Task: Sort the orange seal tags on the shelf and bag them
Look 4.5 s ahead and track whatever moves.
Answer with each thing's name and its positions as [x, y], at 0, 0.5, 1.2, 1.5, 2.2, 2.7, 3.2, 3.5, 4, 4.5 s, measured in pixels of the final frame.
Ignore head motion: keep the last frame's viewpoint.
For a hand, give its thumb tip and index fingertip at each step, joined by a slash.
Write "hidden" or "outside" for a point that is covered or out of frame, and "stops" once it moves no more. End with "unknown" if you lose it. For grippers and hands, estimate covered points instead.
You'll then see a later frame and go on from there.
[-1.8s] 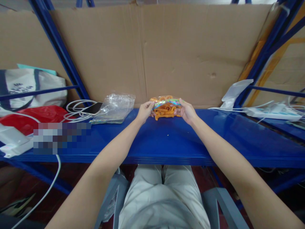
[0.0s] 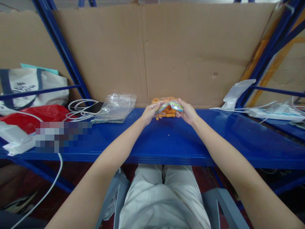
clear plastic bag with colorful header: [168, 106] [167, 111] [166, 108] [164, 114] [169, 113] [165, 113] [169, 108] [166, 116] [165, 115] [166, 113]
bunch of orange plastic seal tags: [166, 110] [168, 105] [165, 105] [166, 106] [167, 104] [168, 105] [168, 101] [167, 105] stops
left hand: [163, 101]/[165, 102] [163, 105]/[164, 113] [162, 103]/[162, 104] [163, 107]/[164, 110] [161, 108]/[164, 107] [159, 104]/[159, 108] [158, 104]/[162, 104] [160, 111]/[162, 112] [159, 109]/[159, 110] [157, 104]/[158, 104]
right hand: [175, 97]/[174, 103] [172, 111]/[174, 115] [173, 99]/[172, 107] [169, 112]/[168, 117] [175, 104]/[173, 107] [173, 108]/[169, 111] [176, 100]/[172, 101] unknown

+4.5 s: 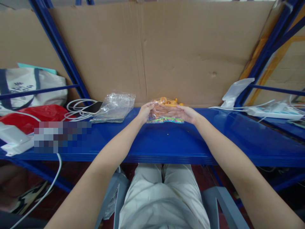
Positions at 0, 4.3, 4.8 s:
clear plastic bag with colorful header: [165, 112] [116, 105] [116, 105]
left hand: [156, 104]/[157, 104] [84, 129]/[86, 112] unknown
right hand: [175, 105]/[169, 108] [169, 124]/[164, 121] [169, 124]/[164, 121]

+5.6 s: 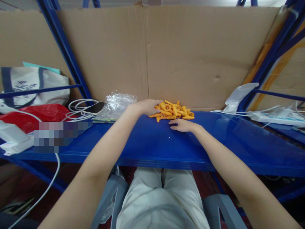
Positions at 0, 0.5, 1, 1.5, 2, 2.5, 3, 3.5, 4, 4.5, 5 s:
orange plastic sleeve: hidden hidden hidden [179, 122] [177, 119] [175, 115] stops
left hand: [160, 111]/[163, 102] [160, 115]/[164, 110] [159, 116]/[161, 115] [161, 120]/[162, 117] [161, 115]/[162, 114] [172, 117]/[172, 115] [166, 115]/[168, 114] [166, 116]/[169, 115] [164, 117]/[168, 115] [167, 118]/[170, 114] [168, 118]/[170, 116]
right hand: [171, 127]/[166, 124] [171, 127]/[166, 123] [172, 121]/[169, 124] [183, 120]/[179, 115] unknown

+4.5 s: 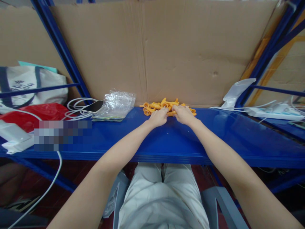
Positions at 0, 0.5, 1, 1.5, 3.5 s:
orange T-handle with metal spiral: [168, 114] [168, 114] [168, 114] [167, 115] [170, 121]
left hand: [165, 115]/[169, 111] [166, 115]/[169, 114] [167, 115]/[169, 114] [170, 116]/[167, 118] [170, 122]/[169, 122]

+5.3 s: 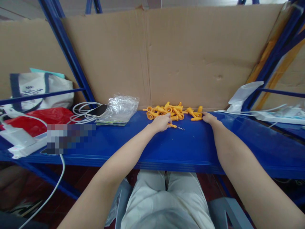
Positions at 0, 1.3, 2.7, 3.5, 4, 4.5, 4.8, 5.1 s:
orange T-handle with metal spiral: [173, 126] [143, 113] [140, 110] stops
left hand: [169, 126]/[171, 125] [142, 115]/[142, 114] [139, 118]/[141, 115] [140, 117]/[139, 114] [146, 116]/[145, 113] [151, 117]/[149, 114] [145, 118]/[144, 114] [141, 118]/[139, 114]

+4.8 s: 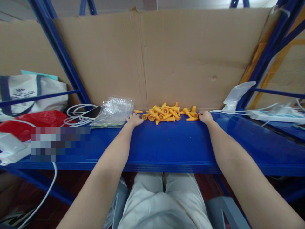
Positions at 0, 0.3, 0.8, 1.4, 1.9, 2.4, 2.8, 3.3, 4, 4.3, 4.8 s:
orange plastic seal tag: [145, 116] [145, 116] [145, 116] [145, 116] [145, 116] [145, 116] [145, 111] [142, 105] [138, 106] [139, 107] [144, 105]
left hand: [142, 119]/[140, 116] [138, 119]/[136, 115] [136, 120]/[135, 116] [136, 119]/[135, 114] [136, 119]/[137, 115] [146, 117]/[147, 114] [148, 114]/[146, 110] [143, 106]/[141, 102] [140, 106]/[136, 101] [142, 109]/[140, 108] [143, 108]/[145, 103]
right hand: [199, 116]/[195, 114] [200, 115]/[195, 114] [200, 116]/[196, 115] [200, 116]/[195, 115] [199, 116]/[195, 115] [200, 116]/[196, 115] [200, 115]/[196, 114] [199, 115]/[195, 113] [191, 113]/[188, 114] stops

